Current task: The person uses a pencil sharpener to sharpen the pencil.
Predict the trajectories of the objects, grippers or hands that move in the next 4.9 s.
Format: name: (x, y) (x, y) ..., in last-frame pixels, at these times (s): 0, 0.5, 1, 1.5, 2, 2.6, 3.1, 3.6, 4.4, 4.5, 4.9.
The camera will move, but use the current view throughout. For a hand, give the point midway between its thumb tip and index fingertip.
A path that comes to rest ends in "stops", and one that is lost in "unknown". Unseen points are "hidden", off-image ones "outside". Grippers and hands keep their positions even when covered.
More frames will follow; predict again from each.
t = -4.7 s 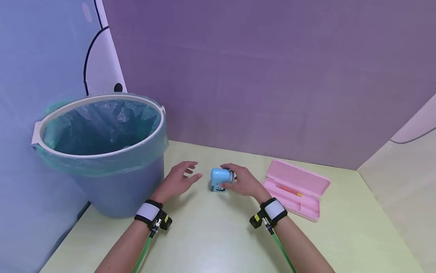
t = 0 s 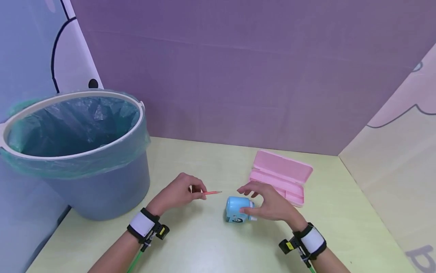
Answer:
short orange-red pencil: (209, 193) (213, 203) (215, 201) (218, 201) (219, 200) hidden hidden hidden hidden hidden hidden
left hand: (205, 193) (209, 201) (211, 199) (216, 199) (218, 199) (231, 198) (232, 206) stops
right hand: (236, 198) (234, 202) (231, 201) (228, 199) (228, 199) (244, 207) (242, 214) (243, 216) (248, 212) (248, 211) (248, 203)

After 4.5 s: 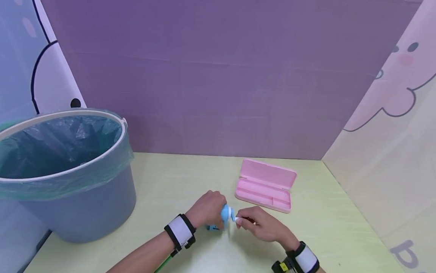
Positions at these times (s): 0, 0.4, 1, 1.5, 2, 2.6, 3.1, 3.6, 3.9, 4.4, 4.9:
right hand: (235, 219) (234, 211) (233, 201) (232, 198) (231, 202) (231, 213) (232, 220) (233, 225) stops

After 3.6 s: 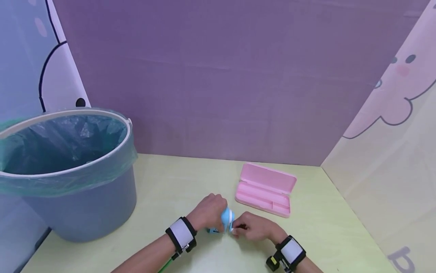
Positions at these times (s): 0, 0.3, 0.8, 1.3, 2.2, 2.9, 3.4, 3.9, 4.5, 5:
right hand: (232, 228) (232, 230) (234, 231) (234, 230) (235, 221) (236, 212) (235, 207) (235, 204) (233, 201) (231, 201)

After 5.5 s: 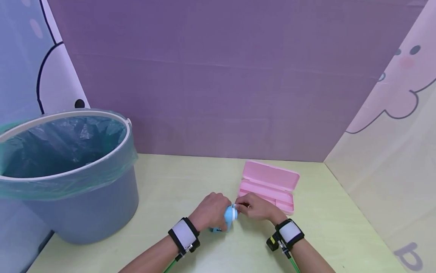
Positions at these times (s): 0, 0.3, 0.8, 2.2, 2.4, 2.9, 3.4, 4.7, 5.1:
right hand: (233, 206) (234, 209) (234, 215) (235, 229) (236, 230) (239, 228) (239, 226) (239, 207) (239, 203)

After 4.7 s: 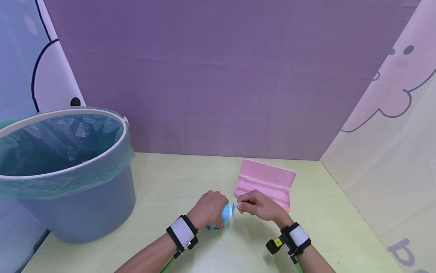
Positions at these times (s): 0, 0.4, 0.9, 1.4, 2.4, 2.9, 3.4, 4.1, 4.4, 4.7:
right hand: (236, 205) (236, 201) (234, 198) (234, 197) (232, 200) (231, 204) (231, 206) (231, 212) (232, 215) (232, 217)

